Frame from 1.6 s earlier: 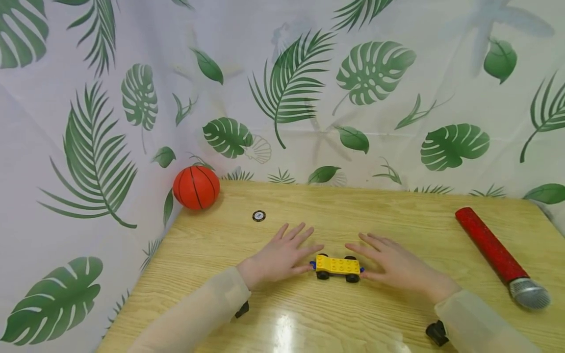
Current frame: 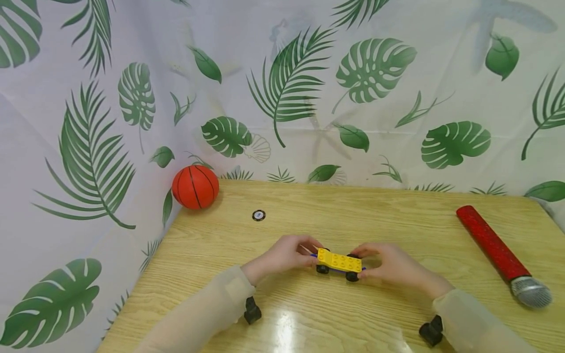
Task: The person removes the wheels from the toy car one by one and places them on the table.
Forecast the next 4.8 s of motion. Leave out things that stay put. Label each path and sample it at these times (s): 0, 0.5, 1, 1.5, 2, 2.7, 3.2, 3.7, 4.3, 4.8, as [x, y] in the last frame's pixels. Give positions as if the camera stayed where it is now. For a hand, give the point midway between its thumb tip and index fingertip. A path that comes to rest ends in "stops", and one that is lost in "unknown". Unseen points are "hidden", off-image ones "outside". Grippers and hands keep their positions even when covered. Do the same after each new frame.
yellow and blue toy car: [339, 262] [338, 248] [332, 235] [331, 230] [331, 226] [327, 221] [324, 223] [326, 227] [324, 231] [325, 234]
black toy wheel: [354, 256] [353, 242] [348, 230] [348, 225] [349, 223] [344, 227] [341, 232] [344, 238] [340, 244] [340, 247]
black toy wheel: [325, 249] [323, 235] [319, 222] [318, 216] [320, 210] [323, 202] [324, 203] [328, 208] [330, 213] [332, 215]
left hand: [327, 248] [324, 234] [318, 223] [316, 216] [316, 213] [322, 209] [320, 208] [324, 212] [326, 216] [328, 218]
right hand: [355, 256] [356, 243] [352, 232] [351, 225] [350, 225] [344, 224] [347, 225] [344, 225] [340, 234] [341, 239]

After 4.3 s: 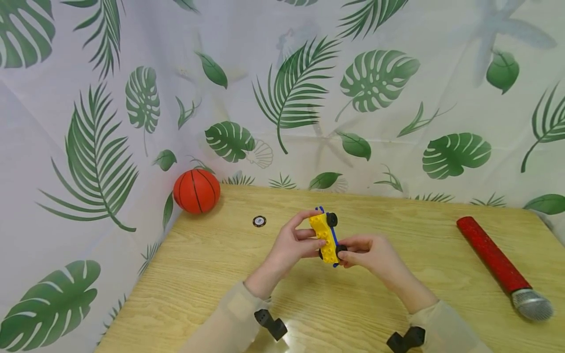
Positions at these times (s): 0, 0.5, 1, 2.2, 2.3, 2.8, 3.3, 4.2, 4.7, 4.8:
black toy wheel: [342, 251] [342, 254] [341, 255] [343, 259] [343, 260] [343, 259] [343, 258] [349, 249] [354, 247] [355, 246]
right hand: [342, 241] [342, 246] [343, 247] [345, 258] [345, 258] [347, 256] [346, 257] [352, 250] [355, 247] [355, 247]

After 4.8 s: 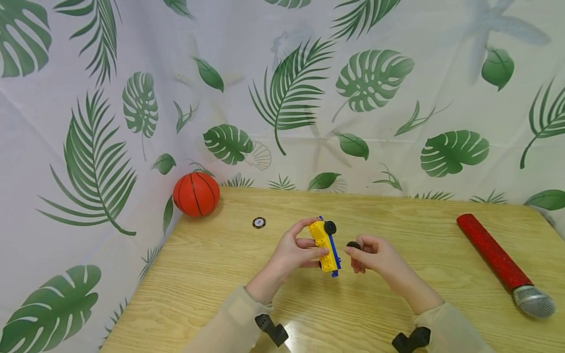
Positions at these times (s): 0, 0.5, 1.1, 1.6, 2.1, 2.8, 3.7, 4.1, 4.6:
black toy wheel: [353, 246] [357, 244] [362, 242] [367, 243] [370, 242] [372, 243] [368, 244] stops
right hand: [354, 247] [355, 244] [361, 242] [363, 241] [368, 241] [369, 236] [367, 237] [369, 239] [369, 242]

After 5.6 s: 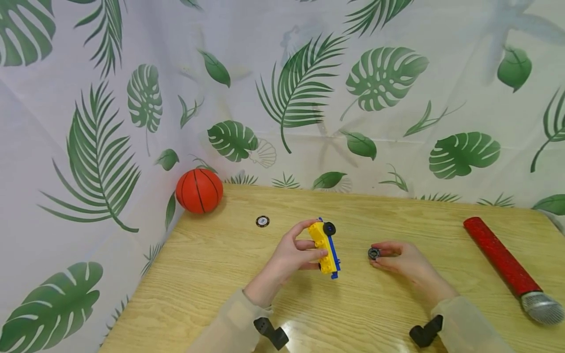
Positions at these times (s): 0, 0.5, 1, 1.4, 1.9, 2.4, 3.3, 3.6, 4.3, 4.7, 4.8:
yellow and blue toy car: [324, 248] [324, 248] [325, 249] [325, 249] [324, 248] [325, 249] [325, 251] [328, 254] [332, 260] stops
black toy wheel: [329, 228] [329, 230] [330, 230] [330, 230] [330, 230] [332, 230] [333, 232] [335, 236] [341, 242] stops
left hand: [328, 231] [328, 232] [329, 233] [329, 233] [329, 231] [329, 232] [331, 232] [333, 235] [338, 240] stops
right hand: [374, 248] [373, 250] [373, 250] [373, 247] [374, 236] [371, 231] [363, 230] [361, 229] [357, 232] stops

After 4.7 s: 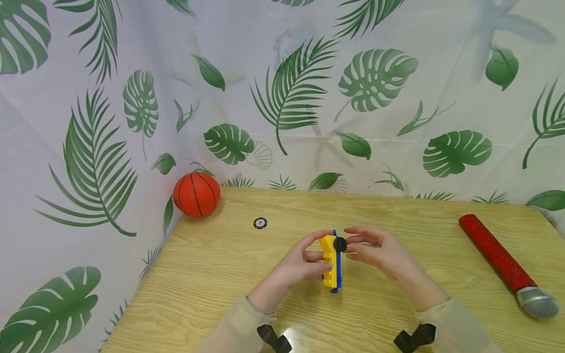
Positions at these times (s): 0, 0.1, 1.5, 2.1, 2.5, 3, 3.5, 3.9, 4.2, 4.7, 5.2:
yellow and blue toy car: [331, 262] [332, 262] [336, 269] [336, 270] [336, 270] [336, 272] [335, 273] [334, 272] [334, 271] stops
black toy wheel: [340, 244] [341, 244] [346, 252] [346, 252] [348, 252] [347, 254] [347, 255] [347, 254] [346, 253] stops
left hand: [337, 242] [337, 242] [343, 248] [343, 248] [344, 249] [344, 250] [344, 251] [344, 251] [344, 251] [344, 250] [341, 247]
right hand: [350, 232] [350, 233] [346, 242] [346, 242] [347, 243] [347, 244] [346, 245] [346, 244] [346, 244] stops

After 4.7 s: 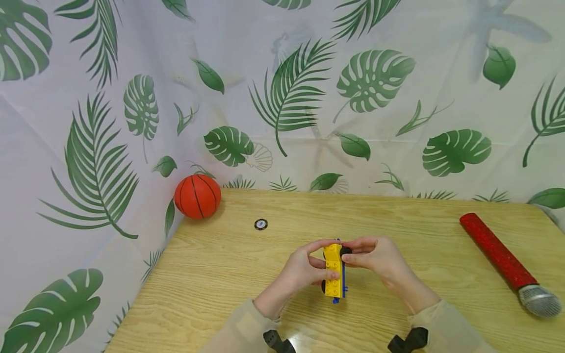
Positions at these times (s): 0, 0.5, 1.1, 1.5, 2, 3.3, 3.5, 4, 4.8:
yellow and blue toy car: [334, 271] [331, 268] [330, 266] [329, 265] [327, 263] stops
black toy wheel: [346, 253] [347, 250] [350, 243] [351, 243] [354, 242] [370, 237] [374, 237] [383, 238] [394, 243]
left hand: [343, 251] [340, 248] [338, 246] [337, 246] stops
right hand: [345, 244] [347, 240] [350, 237] [351, 236] [354, 235] [370, 231] [370, 230] [379, 231] [389, 234]

